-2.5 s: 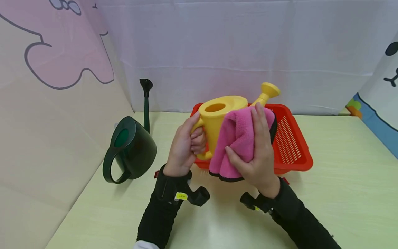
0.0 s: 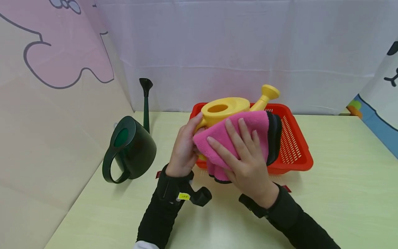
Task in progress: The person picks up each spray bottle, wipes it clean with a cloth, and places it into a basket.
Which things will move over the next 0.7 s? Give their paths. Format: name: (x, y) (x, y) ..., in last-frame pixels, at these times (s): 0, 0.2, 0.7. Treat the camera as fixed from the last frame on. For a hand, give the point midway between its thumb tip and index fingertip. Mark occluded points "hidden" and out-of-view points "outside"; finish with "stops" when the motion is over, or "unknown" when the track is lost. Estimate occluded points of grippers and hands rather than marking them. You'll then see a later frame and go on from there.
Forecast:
right hand: (214, 150) (212, 151) (226, 141)

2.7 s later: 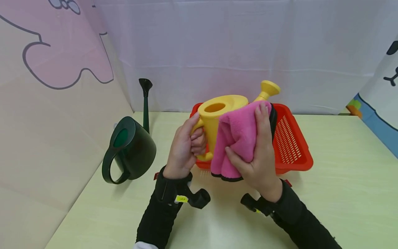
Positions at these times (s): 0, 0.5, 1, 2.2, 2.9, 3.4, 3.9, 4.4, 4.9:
pink cloth with black edge: (243, 140) (242, 139) (238, 140) (240, 140) (232, 146) (235, 141) (240, 140) (237, 143) (233, 145)
left hand: (196, 125) (197, 125) (199, 123) (193, 124) (195, 116) (191, 122) (190, 123) (194, 122) (201, 114)
right hand: (240, 128) (244, 128) (228, 137) (241, 129) (215, 147) (229, 136) (243, 126) (225, 140) (214, 148)

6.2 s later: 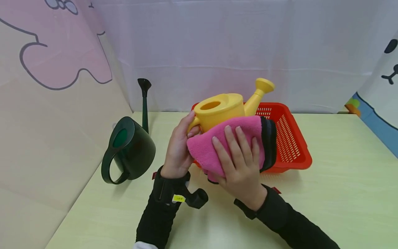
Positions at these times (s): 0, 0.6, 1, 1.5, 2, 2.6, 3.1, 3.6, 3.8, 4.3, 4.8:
pink cloth with black edge: (231, 147) (234, 143) (246, 138) (239, 143) (236, 143) (246, 139) (236, 148) (239, 142) (242, 141) (241, 141) (240, 148)
left hand: (196, 117) (194, 118) (189, 125) (193, 123) (199, 121) (192, 126) (201, 118) (191, 124) (189, 124) (189, 124) (203, 122)
right hand: (211, 152) (215, 148) (248, 123) (222, 146) (216, 149) (248, 124) (211, 152) (228, 144) (241, 133) (241, 131) (215, 148)

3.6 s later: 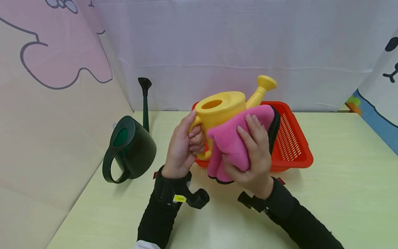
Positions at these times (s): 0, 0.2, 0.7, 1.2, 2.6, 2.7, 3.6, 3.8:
left hand: (193, 123) (191, 123) (191, 123) (205, 121) (197, 124) (198, 124) stops
right hand: (230, 143) (244, 131) (243, 130) (217, 147) (238, 130) (233, 134) (226, 139) (244, 127)

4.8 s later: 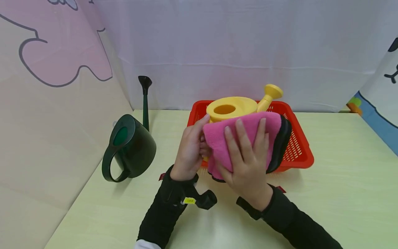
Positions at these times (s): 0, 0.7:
left hand: (208, 126) (198, 126)
right hand: (221, 143) (245, 128)

